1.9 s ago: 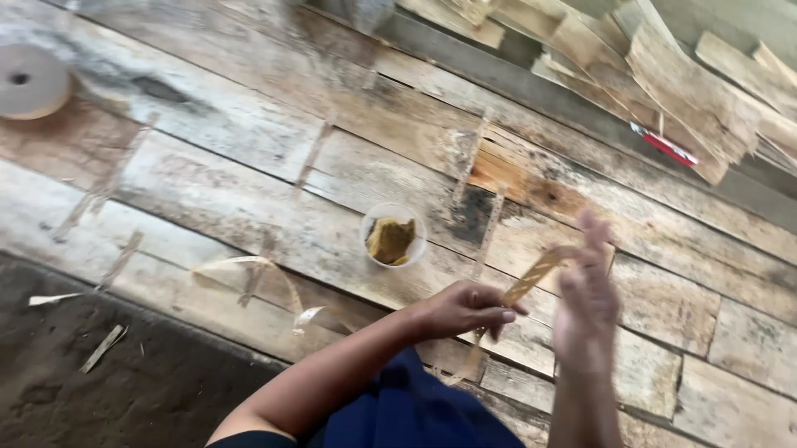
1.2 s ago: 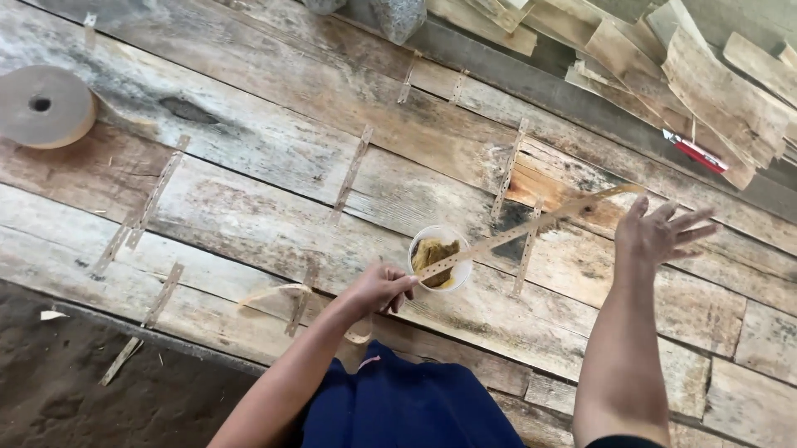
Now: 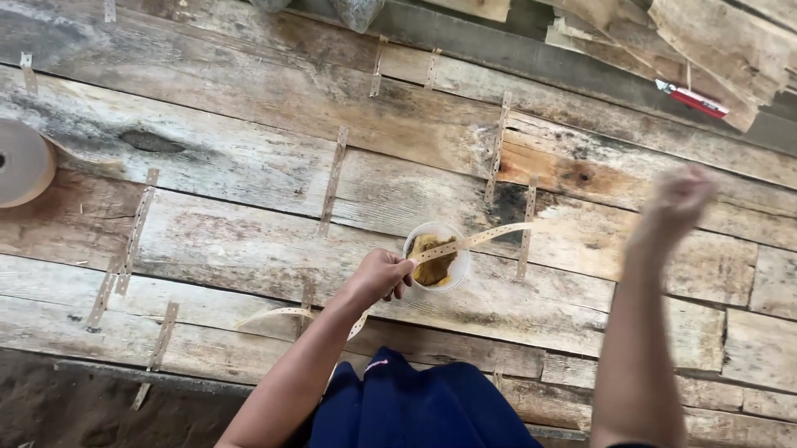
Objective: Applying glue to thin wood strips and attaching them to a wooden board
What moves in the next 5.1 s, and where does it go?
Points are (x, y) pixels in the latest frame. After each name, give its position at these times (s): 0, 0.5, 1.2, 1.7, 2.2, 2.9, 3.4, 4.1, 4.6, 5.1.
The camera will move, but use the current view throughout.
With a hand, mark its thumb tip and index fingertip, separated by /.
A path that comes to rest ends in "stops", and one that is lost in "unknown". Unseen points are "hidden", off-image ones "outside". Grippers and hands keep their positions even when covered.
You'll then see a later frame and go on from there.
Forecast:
perforated brown tape strip: (423, 256) (415, 258) (311, 332) (442, 315) (558, 300) (650, 378) (577, 419) (587, 434) outside (543, 380)
left hand: (411, 266)/(409, 287) (401, 262)/(404, 278) (299, 443)/(268, 412) (485, 391)/(509, 362) (576, 392)/(588, 356) (464, 317)/(433, 308) (559, 357)/(574, 360) outside (521, 364)/(543, 356) (507, 349)/(522, 317)
right hand: (689, 173)/(689, 168) (410, 290)/(413, 246) (412, 288)/(417, 246) (510, 290)/(453, 256) (611, 312)/(610, 283) (699, 422)/(676, 390) outside/(590, 433) (602, 419)/(561, 406) (640, 443)/(617, 434) (544, 364)/(531, 370)

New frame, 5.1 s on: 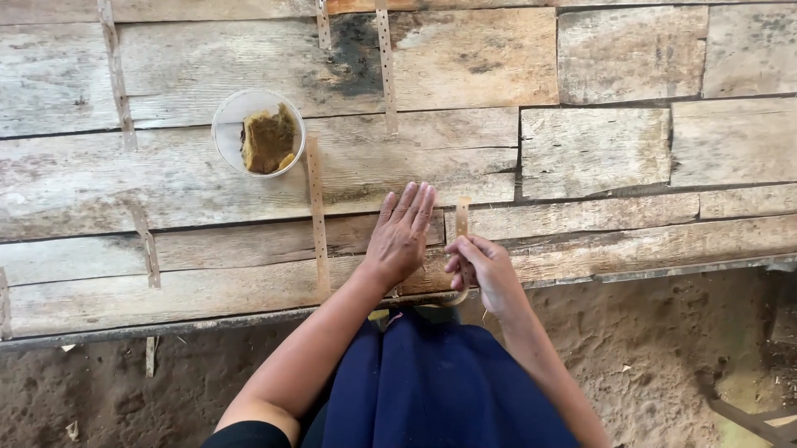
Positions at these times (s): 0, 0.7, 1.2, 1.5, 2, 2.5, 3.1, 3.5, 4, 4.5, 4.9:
perforated brown tape strip: (462, 255) (448, 250) (449, 253) (446, 258) (449, 266) (445, 269) (443, 281) (443, 257) (460, 286) (472, 270) (476, 286)
left hand: (423, 229)/(432, 189) (419, 239)/(448, 201) (420, 239)/(445, 199) (417, 239)/(443, 199) (442, 218)/(445, 190) (447, 214)/(443, 189) (450, 251)/(440, 192) (446, 252)/(441, 190) (445, 254)/(430, 185) stops
right hand: (461, 237)/(450, 247) (445, 234)/(438, 249) (445, 237)/(438, 251) (444, 244)/(437, 256) (448, 260)/(445, 273) (442, 257)/(439, 270) (439, 259)/(436, 274) (438, 257)/(438, 278) (437, 214)/(486, 182) (436, 180)/(486, 144) (432, 218)/(473, 169)

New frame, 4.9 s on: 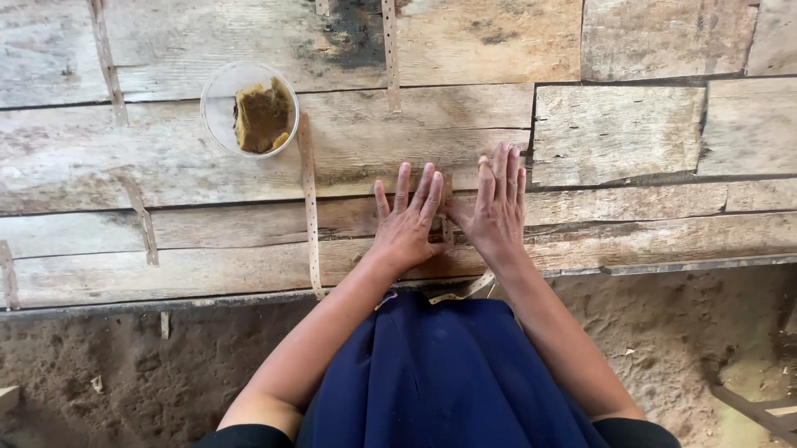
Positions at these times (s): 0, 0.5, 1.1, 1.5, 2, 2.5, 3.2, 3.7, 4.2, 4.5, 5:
perforated brown tape strip: (478, 284) (449, 286) (430, 262) (347, 176) (306, 48) (232, 81) (104, 188) (102, 245) (133, 273) (153, 283) (166, 281)
left hand: (446, 251)/(437, 175) (440, 208)/(433, 159) (438, 284)/(447, 285) (292, 263)/(313, 274) (205, 191)/(227, 213) (215, 151)/(232, 178) outside outside outside outside outside
right hand: (436, 210)/(483, 158) (434, 248)/(470, 195) (479, 181)/(477, 173) outside outside (230, 197)/(204, 136) (235, 167)/(201, 110) (231, 162)/(186, 113) (234, 177)/(204, 126) (225, 174)/(204, 131) (201, 134)/(175, 123)

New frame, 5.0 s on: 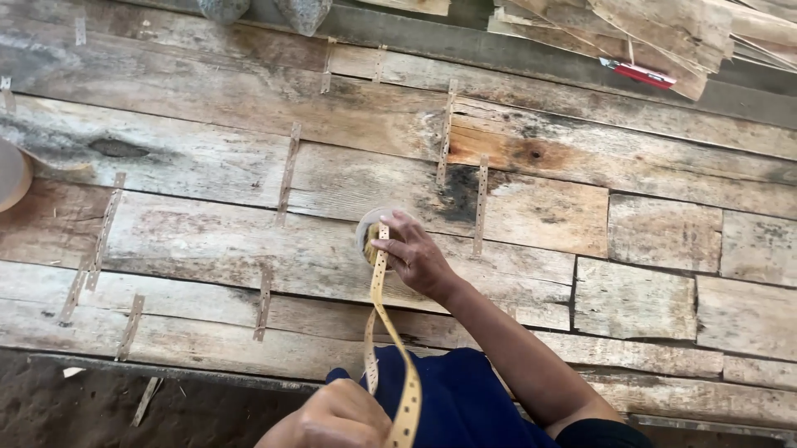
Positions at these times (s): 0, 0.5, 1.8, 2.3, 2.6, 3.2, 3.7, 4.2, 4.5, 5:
perforated brown tape strip: (398, 348) (403, 292) (539, 294) (635, 235) (558, 215) (570, 208) (538, 210) (498, 256) (610, 330) (708, 408)
left hand: outside (435, 362)/(454, 360) (538, 265)/(548, 259) (449, 84)/(437, 84) (488, 80)/(478, 51) (462, 56)/(458, 28) (555, 162)/(559, 179) (606, 345)/(626, 336) outside (718, 323)/(724, 317)
right hand: (383, 254)/(372, 244) (392, 249)/(374, 234) (537, 308)/(527, 293) (675, 214)/(661, 194) (612, 204)/(600, 191) (585, 219)/(574, 204) (565, 237)/(556, 215) (547, 369)/(536, 339) outside/(621, 442) (682, 445)/(671, 432)

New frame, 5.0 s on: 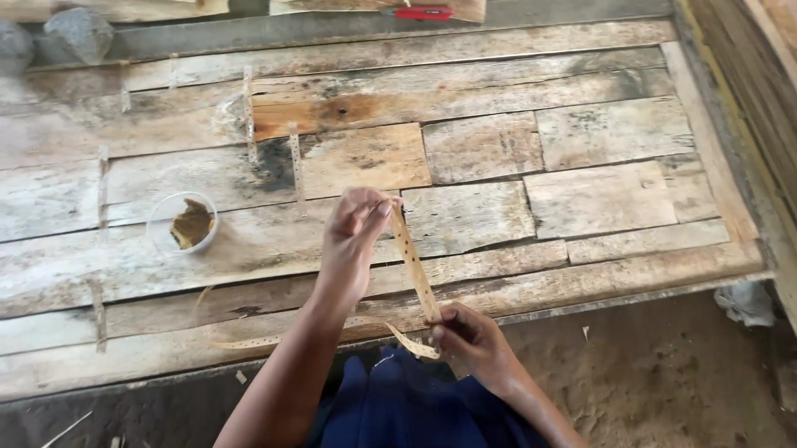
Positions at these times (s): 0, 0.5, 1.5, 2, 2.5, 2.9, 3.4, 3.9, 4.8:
perforated brown tape strip: (423, 292) (411, 279) (411, 285) (413, 289) (413, 290) (416, 300) (415, 306) (413, 313) (436, 254)
left hand: (387, 213)/(386, 206) (399, 202)/(397, 200) (401, 206)/(407, 202) (408, 217)/(410, 203) (408, 222)/(411, 201) (413, 254)/(417, 233) (416, 262)/(418, 236) (421, 285)/(417, 236) (418, 291)/(415, 234)
right hand: (435, 335)/(429, 326) (409, 283)/(410, 281) (406, 272)/(414, 274) (410, 277)/(418, 277) (410, 278)/(422, 270) (413, 277)/(424, 269) (411, 292)/(422, 292) (413, 291)/(422, 292) (447, 200)/(465, 194)

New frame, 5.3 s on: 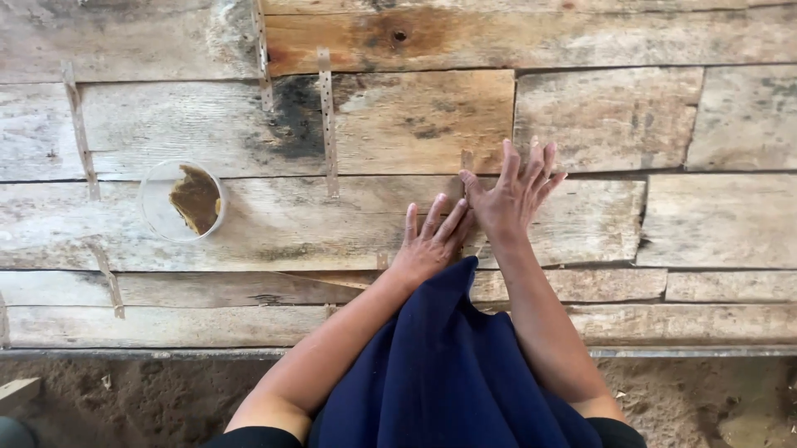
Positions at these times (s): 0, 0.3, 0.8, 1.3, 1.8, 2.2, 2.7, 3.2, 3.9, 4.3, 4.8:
perforated brown tape strip: (336, 281) (478, 245) (476, 262) (368, 328) (485, 305) (556, 385) (539, 375) (541, 372) (557, 351) (468, 430) outside
clear plastic cup with sponge: (182, 200) (182, 200) (182, 200) (182, 200) (182, 200) (182, 200) (182, 200) (182, 200) (182, 200) (178, 227) (296, 358)
left hand: (458, 251)/(473, 216) (459, 251)/(471, 218) (462, 275)/(469, 231) (475, 346)/(491, 338) (461, 219)/(464, 188) (484, 239)/(484, 198) (495, 193)/(493, 152) (494, 139)/(484, 98) (319, 155)/(281, 131) (165, 255)/(136, 242) (332, 391)/(410, 329)
right hand: (463, 175)/(506, 142) (458, 149)/(507, 126) (450, 221)/(495, 159) (442, 252)/(479, 192) (470, 321)/(498, 300) (640, 435)/(675, 428) (645, 445)/(679, 444) (658, 447)/(695, 447) outside/(752, 447) outside outside

